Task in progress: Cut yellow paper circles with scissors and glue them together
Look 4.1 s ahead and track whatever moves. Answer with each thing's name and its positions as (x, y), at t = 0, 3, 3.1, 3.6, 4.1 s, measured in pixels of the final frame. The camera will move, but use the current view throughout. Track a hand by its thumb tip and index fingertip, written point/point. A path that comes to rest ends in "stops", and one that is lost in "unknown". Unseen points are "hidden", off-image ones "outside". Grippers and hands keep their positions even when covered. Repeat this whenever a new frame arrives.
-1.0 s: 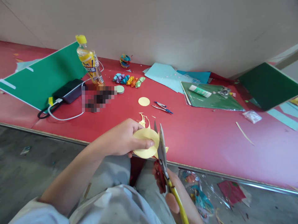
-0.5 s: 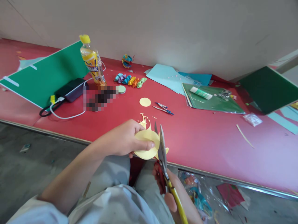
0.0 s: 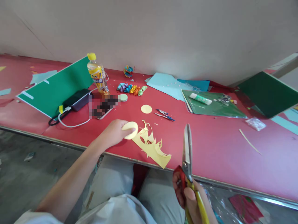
large scissors with red and yellow handles: (189, 174) hidden (216, 152) (220, 142) (209, 143)
stack of yellow paper circles: (130, 130) (122, 127) stops
left hand: (137, 130)/(132, 132) (129, 132)/(126, 119) (126, 134)/(124, 119) (126, 132)/(122, 121) (125, 135)/(121, 127)

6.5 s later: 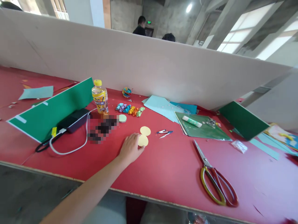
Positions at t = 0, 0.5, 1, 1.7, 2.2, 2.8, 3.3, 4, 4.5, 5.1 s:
stack of yellow paper circles: (142, 141) (142, 142) (135, 138) (135, 138) (136, 138) (135, 145) (135, 145) (134, 144) (135, 147) (135, 148)
stack of yellow paper circles: (145, 131) (145, 131) (144, 132) (147, 136) (147, 137) (150, 141) (150, 141) (152, 147) (151, 150) (151, 150)
small pile of yellow paper circles: hidden hidden hidden (137, 130) (135, 122) stops
small pile of yellow paper circles: hidden hidden hidden (149, 130) (148, 120) stops
left hand: (142, 145)/(142, 136) (145, 147)/(143, 137) (137, 141)/(136, 132) (136, 126)/(135, 129) (137, 139)/(135, 132) (135, 136)/(131, 137) (135, 129)/(130, 127) (134, 142)/(131, 138) (133, 138)/(131, 140) (138, 140)/(134, 135)

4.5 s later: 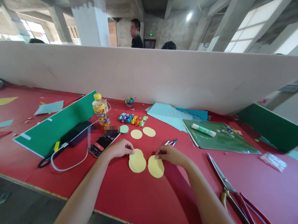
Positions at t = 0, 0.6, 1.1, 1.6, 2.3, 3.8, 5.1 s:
stack of yellow paper circles: (156, 167) (156, 166) (156, 165) (153, 162) (155, 165) (156, 174) (154, 175)
left hand: (135, 152)/(133, 154) (140, 155)/(136, 148) (137, 156)/(137, 153) (135, 137)/(134, 137) (135, 161)/(136, 152) (136, 138)/(136, 142) (140, 177)/(138, 161)
right hand: (156, 156)/(156, 157) (154, 157)/(154, 149) (156, 159)/(156, 157) (160, 139)/(160, 139) (155, 160)/(153, 157) (157, 140)/(159, 140) (157, 174)/(152, 165)

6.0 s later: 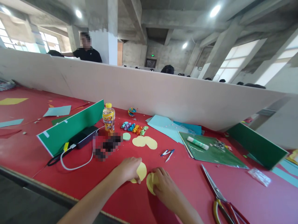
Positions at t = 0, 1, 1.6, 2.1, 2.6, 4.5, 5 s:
stack of yellow paper circles: (152, 183) (160, 187) (152, 189) (153, 206) (153, 210) (158, 194) (136, 167)
left hand: (139, 184)/(140, 166) (141, 179)/(143, 167) (148, 196)/(151, 179) (147, 218)/(150, 190) (147, 211)/(150, 192) (155, 200)/(159, 192) (134, 176)/(137, 160)
right hand: (160, 186)/(151, 174) (144, 180)/(139, 170) (159, 200)/(153, 182) (164, 213)/(153, 200) (162, 214)/(152, 210) unknown

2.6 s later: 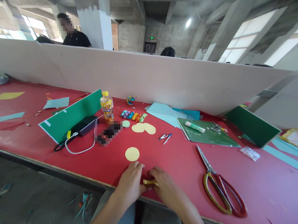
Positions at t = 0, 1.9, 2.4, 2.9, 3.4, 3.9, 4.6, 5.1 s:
stack of yellow paper circles: (150, 182) (154, 171) (135, 150) (131, 150) stops
small pile of yellow paper circles: (150, 128) (150, 128) (150, 128) (150, 128) (145, 131) (149, 133) (149, 133) (144, 131)
left hand: (145, 183)/(147, 169) (152, 175)/(156, 169) (133, 157)/(135, 144) (144, 134)/(143, 127) (143, 134)/(140, 128) (140, 132)/(141, 129) (140, 132)/(141, 130) (141, 132)/(139, 126)

